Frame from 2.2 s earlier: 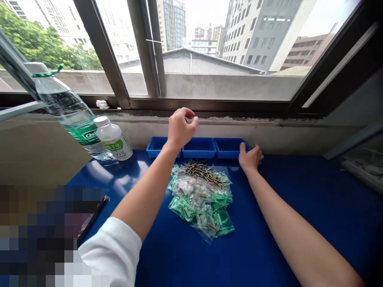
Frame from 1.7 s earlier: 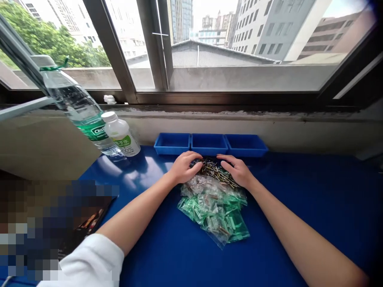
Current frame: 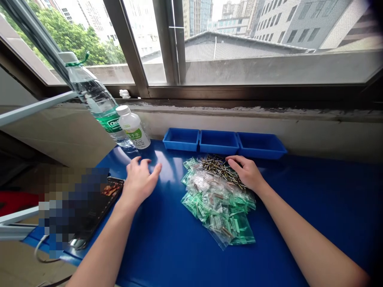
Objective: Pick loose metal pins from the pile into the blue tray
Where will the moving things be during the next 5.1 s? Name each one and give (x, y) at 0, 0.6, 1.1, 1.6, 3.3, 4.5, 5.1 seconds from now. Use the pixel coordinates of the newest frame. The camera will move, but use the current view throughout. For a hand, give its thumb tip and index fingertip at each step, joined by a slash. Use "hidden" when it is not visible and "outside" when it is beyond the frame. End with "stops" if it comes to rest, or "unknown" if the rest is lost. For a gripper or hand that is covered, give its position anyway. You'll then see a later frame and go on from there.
left hand: (159, 163)/(151, 161) (212, 163)/(213, 165) (209, 163)/(210, 165) (223, 168)/(224, 166) (202, 156)/(203, 159) stops
right hand: (229, 160)/(225, 160) (223, 170)/(222, 166) (227, 168)/(228, 168) (227, 162)/(226, 162) unknown

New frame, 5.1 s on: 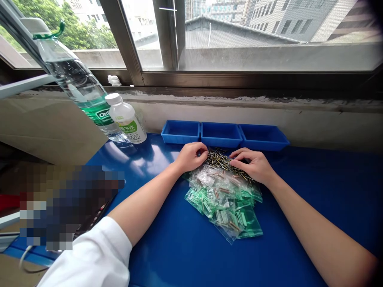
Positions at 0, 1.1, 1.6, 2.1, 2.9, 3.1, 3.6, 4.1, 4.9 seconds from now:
thin metal pin: hidden (221, 161) (222, 155) (222, 156) (255, 136) (257, 136) hidden hidden hidden
left hand: (206, 152)/(207, 154) (222, 160)/(220, 162) (218, 154)/(216, 158) (218, 156)/(218, 155) (210, 156)/(215, 152) stops
right hand: (231, 161)/(233, 164) (224, 163)/(224, 166) (229, 157)/(226, 156) (228, 159)/(227, 159) (258, 141)/(258, 146) (260, 141)/(260, 146) (254, 141)/(256, 148) (226, 165)/(223, 158) (244, 145)/(240, 149)

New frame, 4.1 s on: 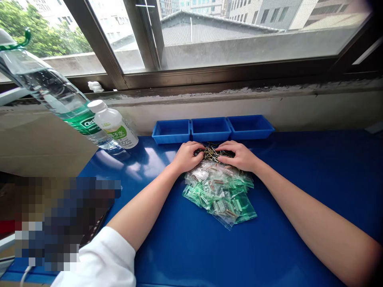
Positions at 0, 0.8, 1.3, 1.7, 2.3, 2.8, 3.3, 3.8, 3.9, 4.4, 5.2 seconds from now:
thin metal pin: hidden (224, 149) (219, 145) (214, 150) (215, 149) (233, 131) (241, 129) hidden hidden hidden hidden
left hand: (202, 152)/(207, 150) (203, 152)/(207, 150) (213, 152)/(214, 149) (213, 151)/(212, 151) (211, 149)/(208, 153) (207, 153)/(209, 148) stops
right hand: (218, 158)/(215, 152) (231, 137)/(229, 141) (223, 145)/(224, 145) (217, 151)/(217, 149) (220, 151)/(219, 152) (237, 135)/(238, 141) (243, 133)/(244, 138) (244, 131)/(245, 135) (243, 131)/(245, 136) (227, 143)/(228, 144) (219, 153)/(219, 154)

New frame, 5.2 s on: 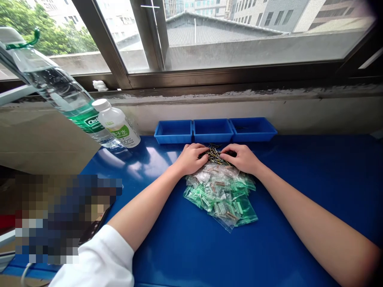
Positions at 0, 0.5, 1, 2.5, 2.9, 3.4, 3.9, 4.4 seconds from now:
thin metal pin: hidden hidden (221, 150) (217, 154) (214, 156) (216, 154) (230, 133) (244, 131)
left hand: (208, 154)/(211, 149) (208, 153)/(210, 152) (209, 153)/(210, 154) (219, 157)/(225, 143) (216, 154)/(220, 145) (217, 152)/(212, 150) (208, 148)/(206, 150) (203, 153)/(209, 152)
right hand: (221, 155)/(221, 155) (222, 152)/(223, 155) (224, 147)/(225, 150) (217, 155)/(222, 152) (215, 158)/(217, 155) (217, 154)/(217, 156) (236, 136)/(235, 138) (246, 133)/(248, 134)

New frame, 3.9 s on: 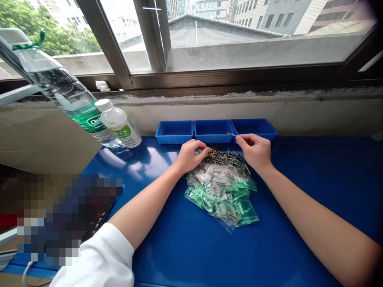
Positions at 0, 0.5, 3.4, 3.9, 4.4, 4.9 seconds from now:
thin metal pin: (232, 134) (245, 132) hidden hidden hidden hidden
right hand: (237, 137)/(236, 139) (247, 134)/(249, 135) unknown

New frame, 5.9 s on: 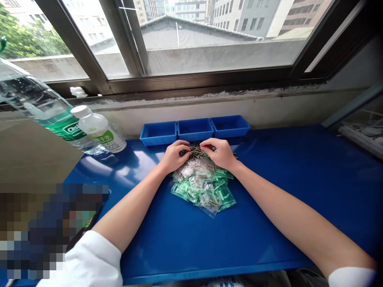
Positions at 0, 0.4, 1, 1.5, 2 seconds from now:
thin metal pin: hidden (197, 148) (196, 148) (205, 136) hidden
left hand: (190, 152)/(192, 152) (195, 151)/(198, 151) (193, 147)/(192, 149) (186, 145)/(186, 145) (186, 150)/(189, 149)
right hand: (201, 147)/(200, 147) (199, 146)/(202, 144) (199, 148)/(199, 149) (210, 138)/(210, 140) (231, 128)/(233, 131)

